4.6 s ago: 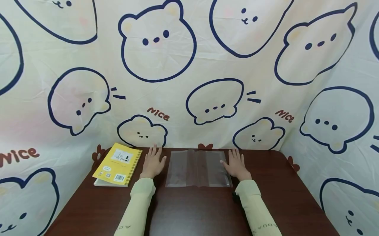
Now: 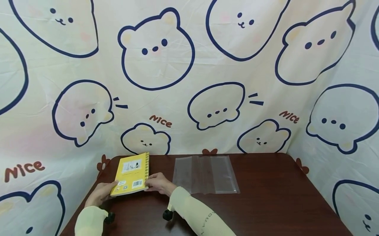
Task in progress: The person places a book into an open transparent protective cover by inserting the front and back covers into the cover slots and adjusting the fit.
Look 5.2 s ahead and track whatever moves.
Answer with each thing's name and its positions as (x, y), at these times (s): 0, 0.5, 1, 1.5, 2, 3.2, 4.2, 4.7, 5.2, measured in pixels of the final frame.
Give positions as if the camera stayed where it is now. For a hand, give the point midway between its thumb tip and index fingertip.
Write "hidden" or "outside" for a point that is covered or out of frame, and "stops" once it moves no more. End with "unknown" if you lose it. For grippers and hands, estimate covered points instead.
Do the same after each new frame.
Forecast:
yellow paperback book: (131, 174) (139, 171) (151, 169) (163, 166) (174, 165) (186, 168) (187, 173) stops
right hand: (140, 183) (149, 179) (161, 175) (173, 172) (185, 174) (194, 176) (196, 182) (197, 183) (196, 188)

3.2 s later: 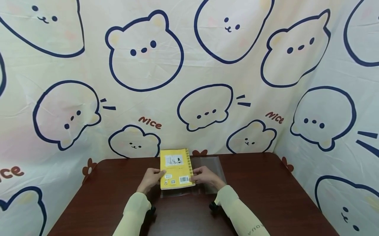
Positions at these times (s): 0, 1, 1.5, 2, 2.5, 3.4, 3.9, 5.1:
left hand: (162, 172) (161, 178) (162, 180) (163, 181) (166, 185) (166, 185) (163, 177) (173, 160)
right hand: (185, 177) (186, 183) (187, 184) (186, 189) (186, 191) (185, 192) (185, 192) (185, 186)

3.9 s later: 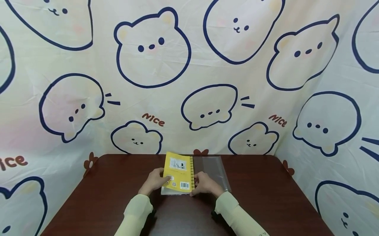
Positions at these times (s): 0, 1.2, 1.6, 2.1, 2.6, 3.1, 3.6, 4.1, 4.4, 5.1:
left hand: (165, 174) (175, 158) (179, 157) (182, 156) (187, 155) (191, 155) (196, 161) (198, 167) (198, 168) (197, 172)
right hand: (186, 191) (186, 185) (189, 181) (196, 171) (204, 172) (207, 174) (210, 175) stops

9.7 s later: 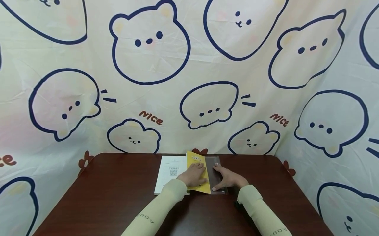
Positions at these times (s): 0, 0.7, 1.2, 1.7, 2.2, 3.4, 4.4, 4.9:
yellow paperback book: (183, 174) (184, 175) (185, 175) (187, 174) (189, 175) (188, 175) (193, 174) (194, 175)
left hand: (203, 174) (193, 173) (195, 174) (197, 175) (201, 177) (193, 177) (197, 176) (198, 177)

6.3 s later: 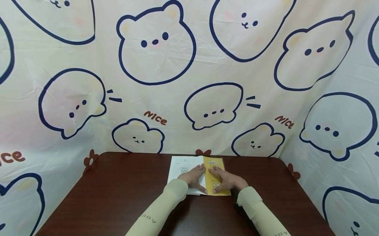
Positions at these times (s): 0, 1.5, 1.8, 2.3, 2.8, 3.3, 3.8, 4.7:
yellow paperback book: (199, 175) (198, 176) (198, 175) (201, 174) (204, 175) (207, 175) (213, 173) (212, 174)
left hand: (203, 180) (168, 172) (167, 171) (181, 161) (191, 158) (196, 157) (200, 157) (192, 160)
right hand: (207, 180) (207, 181) (207, 181) (207, 181) (208, 180) (208, 175) (215, 165) (221, 167)

